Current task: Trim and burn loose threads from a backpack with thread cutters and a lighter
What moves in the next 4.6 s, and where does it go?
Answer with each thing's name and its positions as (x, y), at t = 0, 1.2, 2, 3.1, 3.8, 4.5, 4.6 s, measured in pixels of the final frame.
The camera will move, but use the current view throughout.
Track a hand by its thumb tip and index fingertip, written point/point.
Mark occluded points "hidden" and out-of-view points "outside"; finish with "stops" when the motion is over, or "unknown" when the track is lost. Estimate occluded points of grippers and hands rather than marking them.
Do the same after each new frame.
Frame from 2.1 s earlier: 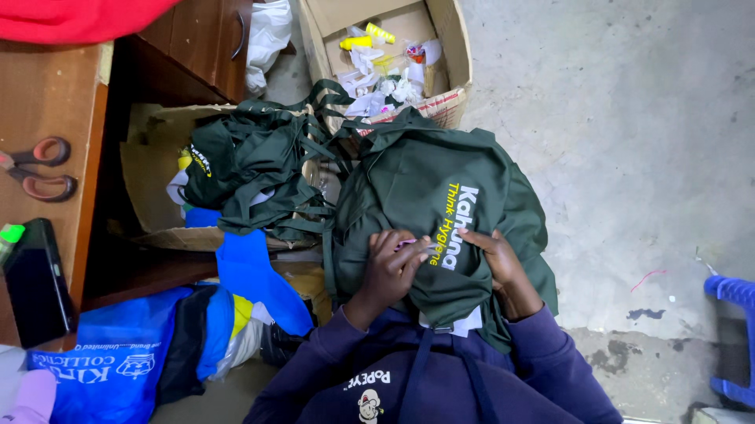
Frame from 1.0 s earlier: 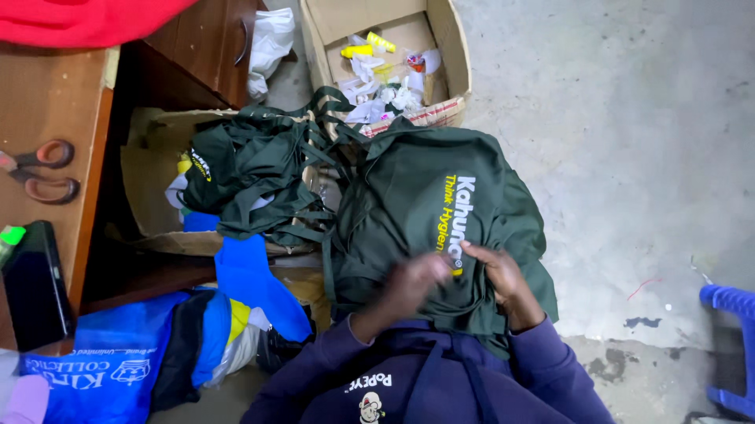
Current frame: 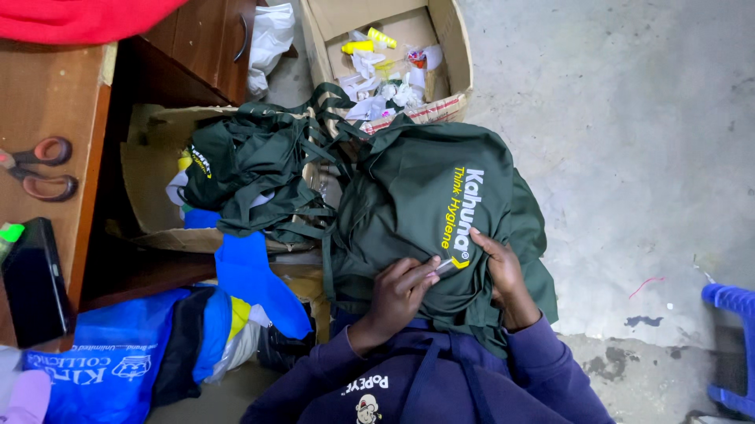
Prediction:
small pink thread snips: (442, 266) (431, 254) stops
left hand: (438, 277)/(440, 262) (427, 264)/(431, 249) stops
right hand: (483, 235)/(479, 229) (471, 230)/(458, 234) (473, 229)/(459, 231) (474, 230)/(461, 232) (473, 228)/(456, 233) (472, 230)/(459, 229) (472, 232)/(461, 229)

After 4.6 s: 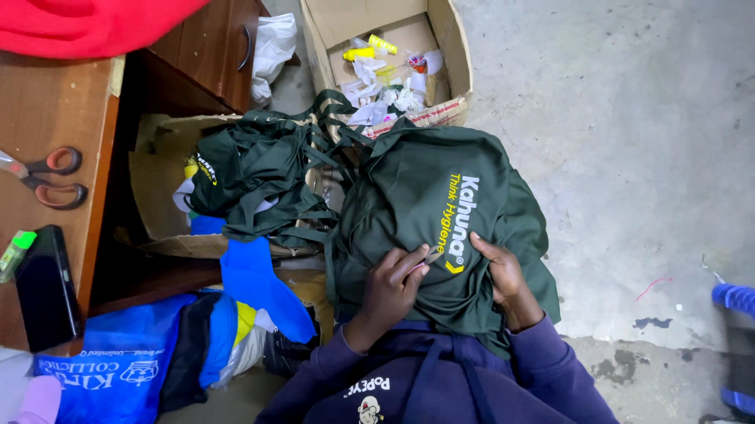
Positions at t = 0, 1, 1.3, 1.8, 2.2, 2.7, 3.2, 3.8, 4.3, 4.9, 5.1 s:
small pink thread snips: (429, 258) (430, 252) (427, 252) (428, 250) (443, 266) (448, 269) (434, 258) (443, 263) (448, 276) stops
left hand: (427, 267)/(429, 248) (427, 263)/(433, 248) (423, 258)/(433, 247) (425, 258)/(432, 245) (441, 279)/(446, 261) (446, 280)/(451, 261) (432, 271)/(432, 252) (440, 275)/(445, 258) (449, 288)/(454, 267) stops
right hand: (471, 235)/(460, 232) (473, 235)/(460, 235) (474, 240)/(466, 235) (469, 238)/(462, 231) (471, 232)/(473, 215) stops

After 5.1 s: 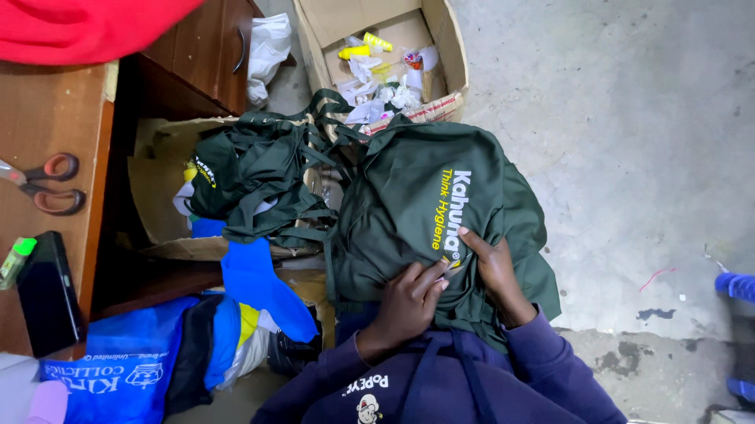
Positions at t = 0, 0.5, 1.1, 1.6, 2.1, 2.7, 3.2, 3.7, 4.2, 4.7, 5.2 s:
small pink thread snips: (447, 272) (449, 268) (443, 267) (439, 266) (439, 268) (430, 254) (438, 272) (446, 290) (420, 189) (447, 206) (447, 207)
dark green Kahuna fabric bag: (431, 212) (431, 212) (430, 216) (430, 216) (432, 217) (438, 212) (465, 237) (435, 219) stops
left hand: (446, 283)/(450, 265) (445, 277)/(452, 264) (439, 276)/(446, 267) (435, 277)/(442, 264) (457, 310)/(457, 275) (420, 240)/(427, 242) (390, 193)/(399, 192) (442, 285)/(470, 279) (431, 197)/(437, 185) (447, 214)/(453, 199) (445, 213)/(453, 199)
right hand: (461, 225)/(466, 207) (459, 229)/(460, 216) (466, 264)/(460, 234) (465, 264)/(458, 236) (468, 270)/(461, 245) (467, 274)/(449, 252) (494, 303)/(485, 283) (492, 221)/(481, 214) (462, 211)/(467, 200) stops

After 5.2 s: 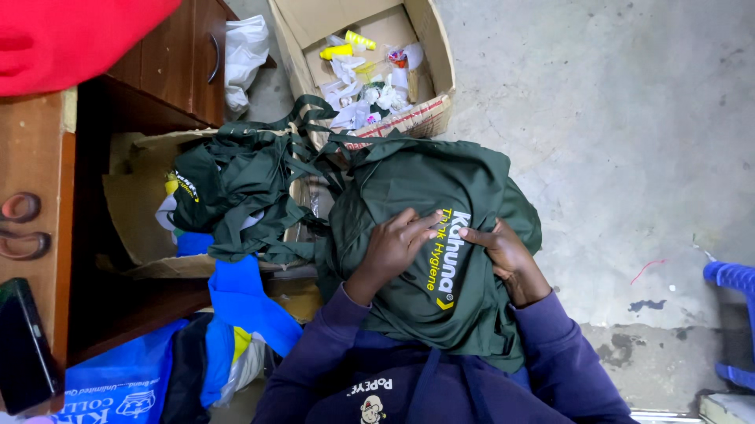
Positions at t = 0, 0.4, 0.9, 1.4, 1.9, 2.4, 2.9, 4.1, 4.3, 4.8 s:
small pink thread snips: (436, 226) (436, 226) (437, 223) (453, 227) (455, 223) (456, 227) (454, 228) (456, 225) (455, 224) (426, 237)
left hand: (435, 233)/(442, 217) (436, 232)/(443, 220) (436, 230)/(441, 215) (452, 236)/(459, 215) (455, 235)/(462, 213) (454, 233)/(461, 215) (452, 232)/(461, 217) (454, 232)/(458, 222) (454, 233)/(458, 223) (444, 242)/(446, 214)
right hand: (453, 229)/(453, 213) (453, 231)/(453, 212) (467, 215)/(462, 204) (472, 212)/(468, 204) (470, 212)/(464, 207) (469, 213)/(463, 208) (469, 214)/(464, 206) (471, 214)/(465, 208) (470, 214)/(464, 209) (481, 216)/(478, 211)

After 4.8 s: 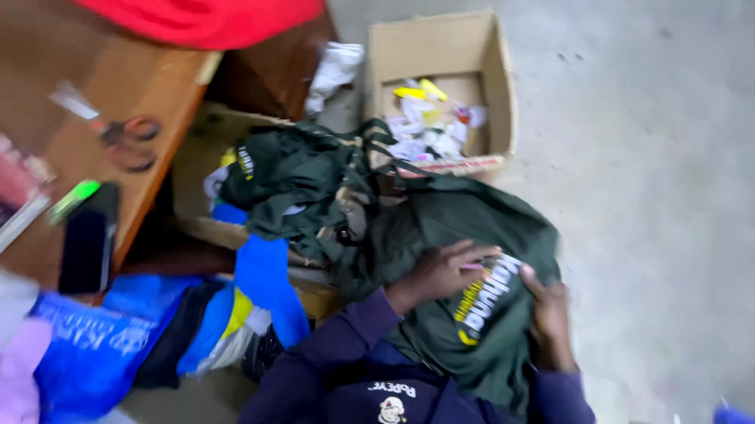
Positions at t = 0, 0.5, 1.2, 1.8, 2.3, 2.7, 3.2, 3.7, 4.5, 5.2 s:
small pink thread snips: (474, 266) (498, 313) (549, 411) (426, 263) (427, 260) (530, 400) (477, 319) (436, 258) (433, 291) (483, 315)
dark green Kahuna fabric bag: (472, 271) (508, 265) hidden hidden hidden hidden hidden hidden hidden hidden
dark green Kahuna fabric bag: hidden (298, 195) (461, 258) (512, 282) (496, 256) (466, 272) (481, 275) (492, 260) (490, 280) (497, 280)
left hand: (489, 275)/(499, 251) (327, 208)/(322, 200) (538, 402)/(560, 405) (447, 266)/(448, 248) (418, 263)/(427, 263) (521, 390)/(534, 396) (497, 282)/(509, 255) (457, 234)/(446, 219) (443, 300)/(432, 289) (485, 325)/(487, 297)
right hand: (526, 266)/(522, 261) (614, 295)/(610, 302) (548, 281)/(517, 272) (590, 302)/(594, 286) (608, 293)/(592, 282) (539, 333)/(514, 348) (568, 271)/(564, 251) (488, 308)/(513, 266) (499, 305)/(503, 282) (515, 298)/(513, 278)

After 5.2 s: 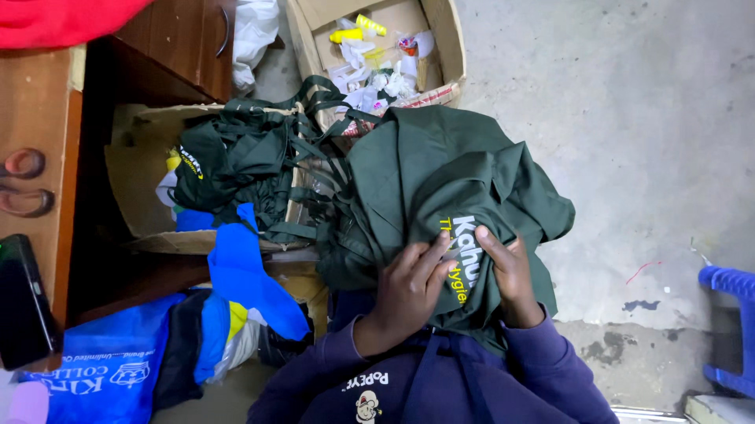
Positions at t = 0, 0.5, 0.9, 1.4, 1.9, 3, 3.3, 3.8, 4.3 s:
right hand: (480, 227)/(476, 208) (479, 227)/(474, 211) (479, 224)/(474, 209) (477, 226)/(474, 215) (493, 241)/(491, 230) (494, 241)/(487, 237) (491, 242)/(486, 236) (490, 243)/(483, 244) (490, 242)/(482, 243)

